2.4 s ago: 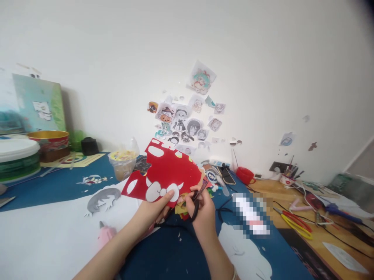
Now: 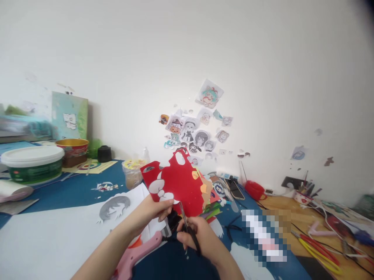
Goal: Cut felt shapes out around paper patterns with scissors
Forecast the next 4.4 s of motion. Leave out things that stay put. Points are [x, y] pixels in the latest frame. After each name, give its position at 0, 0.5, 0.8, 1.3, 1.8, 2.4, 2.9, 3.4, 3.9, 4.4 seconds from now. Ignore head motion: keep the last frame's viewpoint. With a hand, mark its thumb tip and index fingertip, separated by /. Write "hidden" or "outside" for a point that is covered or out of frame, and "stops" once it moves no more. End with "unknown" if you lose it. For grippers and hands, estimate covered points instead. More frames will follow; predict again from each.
red felt sheet: [178, 182] [179, 188] [180, 193] [180, 193] [179, 193] [179, 194] [181, 196] [182, 199] stops
white paper bow pattern: [161, 193] [162, 195] [162, 198] [161, 198] [161, 199] [160, 200] [161, 201] stops
black-handled scissors: [188, 226] [189, 228] [188, 232] [190, 233] [190, 233] [189, 234] [189, 237] stops
left hand: [177, 198]/[168, 212] [173, 202]/[167, 209] [172, 207]/[169, 208] [171, 207]/[170, 201] [170, 207]/[172, 198] [170, 208]/[167, 208] [170, 212]/[172, 202] [169, 214]/[172, 205] [170, 215]/[170, 212] [168, 216]/[172, 205]
right hand: [176, 236]/[178, 235] [180, 237]/[181, 236] [182, 247]/[182, 242] [180, 251]/[181, 239] [177, 250]/[180, 236] [178, 254]/[181, 239] [178, 258]/[183, 242] [176, 256]/[175, 220] [176, 257]/[179, 237] [174, 256]/[175, 231]

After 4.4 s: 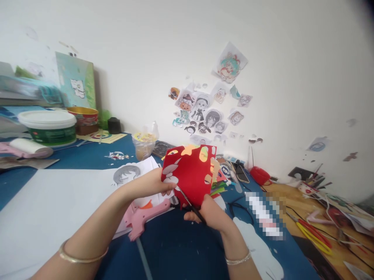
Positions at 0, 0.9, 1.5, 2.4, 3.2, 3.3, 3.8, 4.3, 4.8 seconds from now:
black-handled scissors: [192, 207] [192, 207] [204, 214] [194, 207] stops
left hand: [176, 186]/[180, 178] [175, 184]/[179, 170] [177, 178]/[180, 173] [180, 188]/[183, 179] [182, 192]/[185, 174] [182, 191]/[185, 181] [182, 191]/[175, 199] [182, 192]/[177, 197] [184, 191]/[180, 195]
right hand: [181, 220]/[182, 201] [181, 218]/[183, 201] [214, 224]/[184, 224] [187, 218]/[184, 216] [179, 225]/[183, 214] [180, 224]/[183, 213] [179, 224]/[181, 209] [179, 226]/[181, 209] [181, 221]/[182, 206]

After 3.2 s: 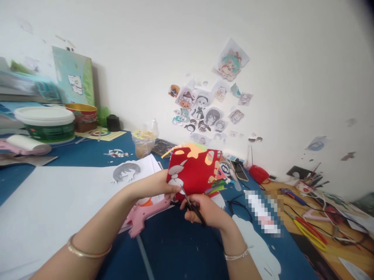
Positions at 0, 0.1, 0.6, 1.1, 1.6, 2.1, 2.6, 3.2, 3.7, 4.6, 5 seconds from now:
red felt sheet: [193, 171] [193, 169] [192, 168] [193, 168] [193, 166] [194, 166] [193, 162] [197, 163] stops
black-handled scissors: [192, 206] [192, 205] [192, 205] [192, 205] [194, 204] [194, 204] [197, 201] stops
left hand: [182, 190]/[185, 172] [182, 189]/[185, 179] [183, 189]/[175, 197] [183, 190]/[177, 195] [184, 189]/[180, 192] [186, 183]/[180, 191] [190, 180]/[188, 192] [194, 183]/[190, 193] stops
right hand: [180, 223]/[182, 211] [180, 221]/[183, 210] [179, 222]/[181, 207] [179, 223]/[181, 206] [181, 219]/[182, 203] [180, 216]/[183, 202] [185, 209]/[185, 198] [189, 216]/[188, 201] [189, 214]/[186, 200] [189, 209]/[186, 200] [189, 209]/[185, 200]

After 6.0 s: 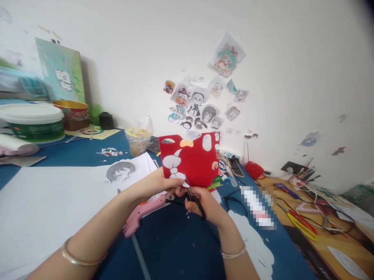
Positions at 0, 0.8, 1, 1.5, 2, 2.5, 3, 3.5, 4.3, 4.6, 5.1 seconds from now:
red felt sheet: [191, 160] [195, 163] [193, 161] [189, 156] [191, 157] [192, 158] [192, 158] [195, 158] [198, 167] [198, 170] [199, 171]
left hand: [186, 182]/[180, 191] [184, 184]/[182, 191] [185, 183]/[182, 191] [188, 175]/[183, 188] [187, 176]/[180, 188] [187, 178]/[180, 190] [188, 179]/[181, 190] [187, 176]/[183, 188] [183, 182]/[170, 197] [181, 185]/[167, 198] [181, 186]/[166, 198]
right hand: [185, 206]/[180, 198] [184, 213]/[181, 198] [183, 212]/[180, 197] [181, 202]/[181, 194] [182, 202]/[179, 194] [182, 203]/[179, 194] [181, 202]/[179, 194] [184, 203]/[180, 192] [187, 212]/[182, 198] [182, 217]/[183, 200] [181, 218]/[180, 197]

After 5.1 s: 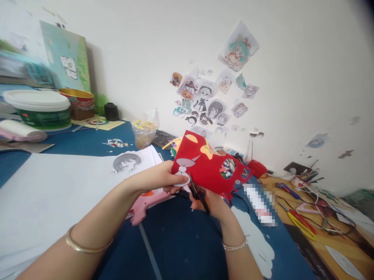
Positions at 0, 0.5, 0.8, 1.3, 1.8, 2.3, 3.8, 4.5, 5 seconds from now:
red felt sheet: [207, 166] [204, 172] [201, 175] [200, 178] [199, 176] [199, 153] [209, 158] [205, 159] [202, 151]
white paper bow pattern: [182, 169] [182, 170] [181, 172] [180, 173] [181, 172] [178, 160] [202, 169] [194, 165] [185, 155]
black-handled scissors: [198, 195] [198, 197] [197, 198] [197, 199] [199, 197] [204, 193] [208, 182] [213, 178] [198, 190]
left hand: [188, 180]/[174, 190] [185, 183]/[175, 191] [184, 185]/[171, 189] [182, 186]/[171, 193] [186, 185]/[175, 190] [188, 168]/[178, 176] [198, 179]/[200, 182] [193, 168]/[193, 171] [189, 154]/[186, 164]
right hand: [188, 210]/[186, 190] [188, 200]/[185, 193] [187, 206]/[187, 196] [187, 198]/[184, 192] [190, 206]/[186, 199] [199, 204]/[190, 192] [198, 180]/[202, 167] [202, 175]/[205, 166] [188, 195]/[187, 192]

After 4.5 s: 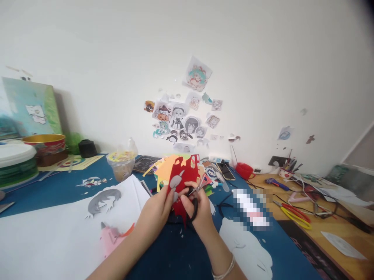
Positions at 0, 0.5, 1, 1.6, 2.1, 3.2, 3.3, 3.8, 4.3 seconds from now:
red felt sheet: [184, 179] [178, 172] [184, 173] [186, 176] [187, 178] [183, 177] [182, 175] [178, 175] [178, 176]
white paper bow pattern: [174, 187] [162, 181] [166, 184] [172, 188] [172, 190] [175, 192] [175, 192] [175, 192] [173, 194]
black-handled scissors: [193, 197] [181, 213] [181, 212] [182, 216] [186, 217] [190, 220] stops
left hand: [173, 191]/[175, 194] [164, 179]/[165, 189] [172, 182]/[169, 194] [176, 186]/[174, 196] [175, 190]/[174, 192] [179, 191]/[181, 191] [179, 191]/[181, 190] [179, 190]/[179, 190] [175, 190]/[176, 191]
right hand: [182, 196]/[184, 186] [171, 223]/[170, 219] [171, 225]/[167, 217] [173, 223]/[167, 214] [172, 224]/[167, 212] [171, 220]/[167, 201] [171, 219]/[167, 202] [170, 213]/[167, 199] [174, 218]/[168, 208]

